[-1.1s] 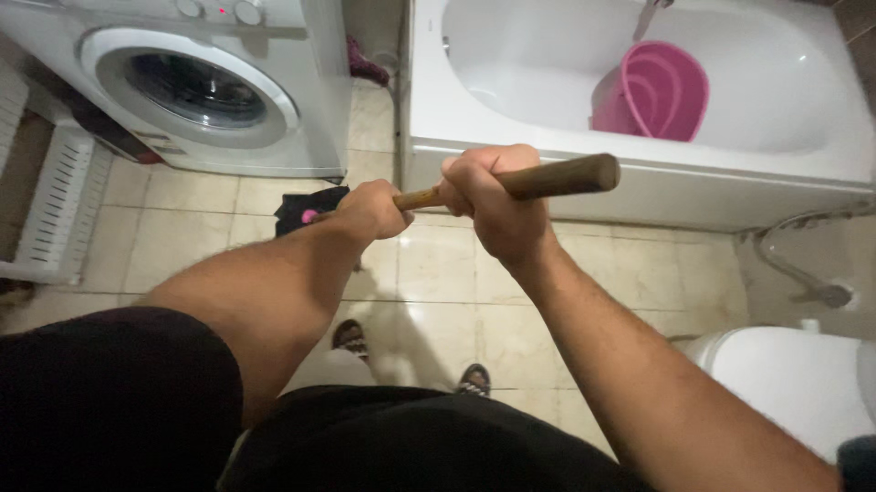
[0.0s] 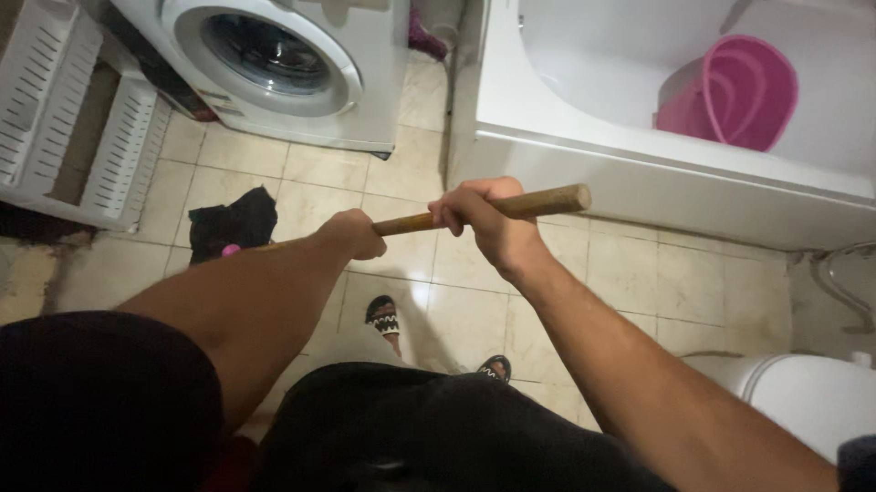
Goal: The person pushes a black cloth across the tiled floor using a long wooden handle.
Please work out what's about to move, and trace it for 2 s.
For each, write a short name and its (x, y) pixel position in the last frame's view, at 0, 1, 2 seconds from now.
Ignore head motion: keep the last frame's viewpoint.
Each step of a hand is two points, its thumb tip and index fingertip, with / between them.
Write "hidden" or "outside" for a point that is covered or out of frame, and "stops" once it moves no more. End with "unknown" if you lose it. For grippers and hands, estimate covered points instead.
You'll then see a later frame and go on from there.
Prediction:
long wooden mop handle: (407, 224) (795, 285) (397, 229)
black floor cloth: (233, 224) (555, 267) (274, 232)
left hand: (376, 248)/(363, 239) (685, 288)/(662, 272) (372, 242)/(368, 234)
right hand: (446, 198)/(452, 228) outside (430, 219)/(437, 252)

